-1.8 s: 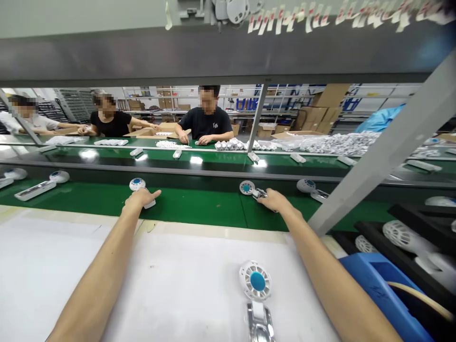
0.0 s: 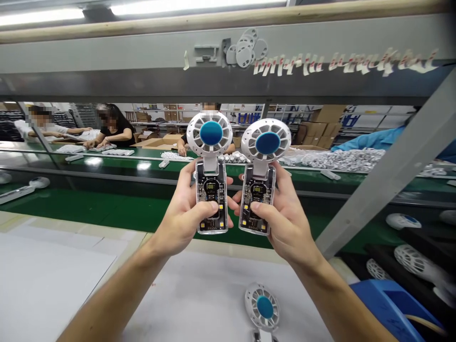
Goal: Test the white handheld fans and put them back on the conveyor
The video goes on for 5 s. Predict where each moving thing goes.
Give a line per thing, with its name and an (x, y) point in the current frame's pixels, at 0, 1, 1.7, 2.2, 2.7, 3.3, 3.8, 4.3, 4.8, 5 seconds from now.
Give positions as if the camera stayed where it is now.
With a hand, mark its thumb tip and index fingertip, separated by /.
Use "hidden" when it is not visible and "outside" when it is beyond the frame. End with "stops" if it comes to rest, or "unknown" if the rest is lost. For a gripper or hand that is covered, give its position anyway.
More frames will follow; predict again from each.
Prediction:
white handheld fan: (211, 173) (204, 173) (206, 177) (94, 189) (179, 186) (190, 206) (174, 206) (143, 209) stops
white handheld fan: (260, 176) (262, 178) (271, 174) (302, 185) (333, 196) (259, 210) (242, 215) (219, 202) (230, 213) (230, 216)
left hand: (223, 201)/(209, 166) (219, 196)/(206, 166) (223, 201)/(207, 170) (145, 173)/(139, 184) (207, 186)/(195, 181) (200, 199)/(194, 196) (179, 203)/(172, 197) (221, 216)/(221, 185) (228, 228)/(231, 193) (227, 234)/(231, 195)

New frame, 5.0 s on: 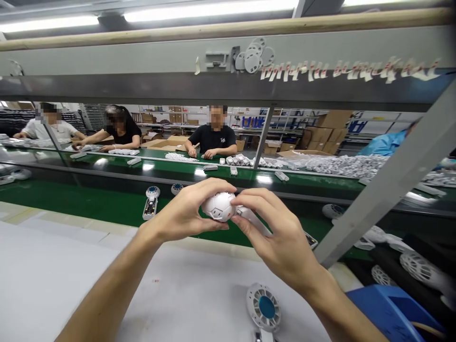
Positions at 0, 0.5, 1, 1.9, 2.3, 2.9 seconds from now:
white handheld fan: (235, 212) (229, 234) (221, 241) (217, 233) stops
left hand: (232, 230)/(236, 193) (227, 243)/(235, 202) (220, 246)/(234, 204) (222, 243)/(232, 209) (223, 244)/(234, 211) (222, 242)/(229, 207)
right hand: (238, 214)/(231, 205) (233, 220)/(228, 218) (229, 224)/(226, 219) (233, 220)/(229, 223) (234, 219)/(233, 225) (242, 220)/(237, 228)

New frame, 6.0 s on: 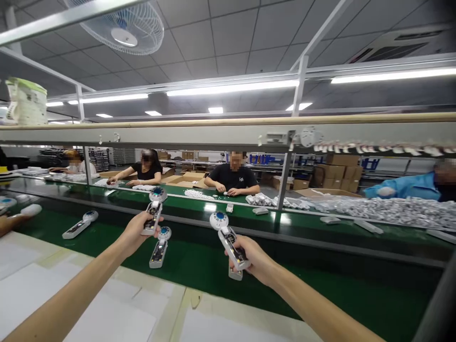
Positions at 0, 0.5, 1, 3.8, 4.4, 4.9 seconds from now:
white handheld fan: (153, 211) (282, 222) (294, 225) (264, 271) (230, 266) (230, 266)
white handheld fan: (229, 240) (357, 250) (344, 236) (311, 287) (282, 281) (282, 281)
white handheld fan: (235, 268) (235, 268) (235, 268) (235, 268) (147, 232) (147, 237)
white handheld fan: (269, 281) (269, 281) (269, 281) (269, 281) (161, 251) (191, 241)
left hand: (154, 215)/(159, 215) (274, 231)/(250, 202) (290, 244)/(257, 205) (246, 249)/(238, 244) (146, 242)/(140, 238) (160, 230)/(158, 231)
right hand: (232, 245)/(228, 242) (315, 256)/(304, 211) (323, 251)/(310, 208) (274, 259)/(275, 252) (167, 263)/(170, 251) (185, 231)/(185, 237)

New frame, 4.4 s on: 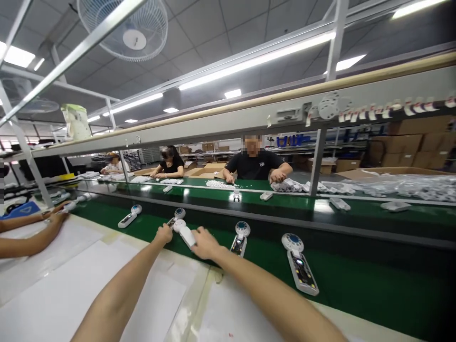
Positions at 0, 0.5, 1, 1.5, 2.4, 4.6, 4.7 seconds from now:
white handheld fan: (175, 219) (175, 223) (280, 206) hidden (435, 235) hidden (313, 242)
white handheld fan: (186, 234) (212, 227) (436, 226) hidden (444, 236) hidden hidden
left hand: (175, 227)/(170, 224) (185, 217)/(184, 218) (237, 204)/(244, 204) (331, 230)/(300, 198) (329, 235)/(291, 190) unknown
right hand: (194, 245)/(195, 235) (207, 218)/(208, 224) (324, 218)/(312, 198) (386, 238)/(369, 192) (364, 243)/(348, 196) unknown

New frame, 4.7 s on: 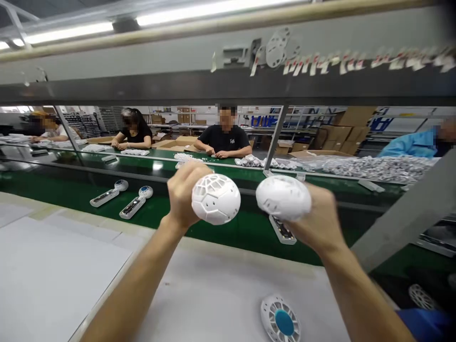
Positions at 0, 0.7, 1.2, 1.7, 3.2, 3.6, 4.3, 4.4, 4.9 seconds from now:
white handheld fan: (210, 195) (208, 209) (128, 200) stops
white handheld fan: (282, 228) (258, 213) (254, 200) (232, 172) (244, 169) (247, 169) (248, 166) (245, 170) (233, 180)
white handheld fan: hidden hidden hidden (359, 224) (312, 218) (302, 217) (281, 217) (277, 202) (299, 173)
left hand: (213, 178)/(208, 183) (212, 202)/(205, 197) (223, 196)/(219, 199) (236, 189)/(227, 174) (240, 196)/(229, 162) (242, 194)/(232, 163) (240, 194)/(229, 163) (240, 191)/(231, 167) unknown

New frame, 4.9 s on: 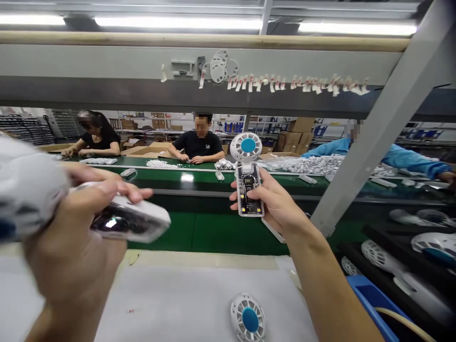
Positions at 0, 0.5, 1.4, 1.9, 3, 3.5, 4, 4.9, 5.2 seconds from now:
white handheld fan: (162, 190) (176, 192) (185, 229) stops
white handheld fan: (248, 175) (276, 162) hidden hidden hidden (256, 201) (239, 210) (217, 228) (217, 228)
white handheld fan: (274, 230) (274, 230) hidden hidden (183, 172) (186, 167) (177, 173) (186, 172) (157, 197)
white handheld fan: hidden hidden hidden hidden (225, 220) (225, 220) (225, 220) (193, 211) (174, 206)
right hand: (244, 191)/(243, 166) (252, 191)/(258, 150) (285, 187)/(278, 146) (306, 190)/(291, 139) (285, 185)/(278, 167) unknown

